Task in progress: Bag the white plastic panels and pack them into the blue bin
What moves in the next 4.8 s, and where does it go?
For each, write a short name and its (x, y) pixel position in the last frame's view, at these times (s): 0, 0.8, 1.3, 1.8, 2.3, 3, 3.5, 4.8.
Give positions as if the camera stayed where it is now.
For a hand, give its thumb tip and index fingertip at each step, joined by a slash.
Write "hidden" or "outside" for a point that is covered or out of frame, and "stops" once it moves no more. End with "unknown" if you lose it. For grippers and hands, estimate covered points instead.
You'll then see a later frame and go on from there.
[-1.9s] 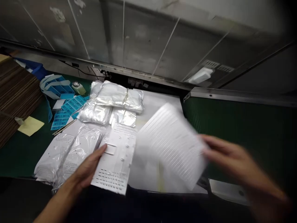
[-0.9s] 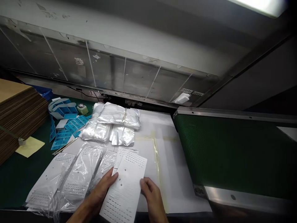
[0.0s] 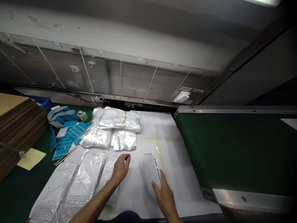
stack of white plastic panels: (151, 172) (155, 174) (146, 158) (138, 155) (135, 154) (150, 163) (140, 199) hidden
clear plastic bag: hidden (126, 139) (125, 139) (125, 139) (131, 175) (130, 175) (140, 166) hidden
left hand: (131, 157)/(131, 155) (133, 147)/(132, 144) (133, 141)/(132, 142) (124, 129)/(125, 131) (132, 165)/(130, 170) (130, 173)/(127, 173) (123, 160)/(130, 161) unknown
right hand: (155, 181)/(159, 169) (159, 186)/(160, 175) (151, 157)/(153, 150) (142, 154)/(146, 147) (137, 173)/(137, 174) (155, 170)/(153, 171) (154, 211)/(150, 207) unknown

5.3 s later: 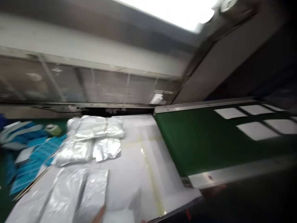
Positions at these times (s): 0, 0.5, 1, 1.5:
stack of white plastic panels: hidden (117, 205) (100, 214) (85, 221)
clear plastic bag: hidden hidden (117, 185) outside

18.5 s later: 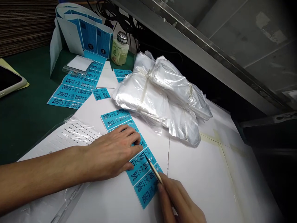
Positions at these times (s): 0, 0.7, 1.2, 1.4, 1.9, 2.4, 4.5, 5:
slim craft knife: (155, 172) (149, 173) (149, 173) (149, 173) (149, 175) (151, 180) hidden hidden
right hand: (163, 191)/(157, 175) (159, 192)/(154, 175) (159, 193)/(154, 175) (159, 194)/(155, 176) (160, 197)/(156, 177) (165, 203)/(160, 182) unknown

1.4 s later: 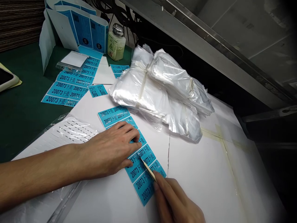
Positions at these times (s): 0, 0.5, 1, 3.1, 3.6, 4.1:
blue label sheet: (132, 154) (133, 154) (133, 153) (132, 151) (132, 152) (140, 162)
slim craft knife: (148, 170) (150, 172) (153, 177) hidden hidden hidden
left hand: (134, 161)/(142, 149) (132, 161)/(140, 150) (134, 161)/(140, 152) (134, 162)/(142, 151) (134, 163)/(143, 151) (153, 181)/(159, 156)
right hand: (159, 191)/(154, 172) (160, 194)/(156, 174) (165, 200)/(160, 178) unknown

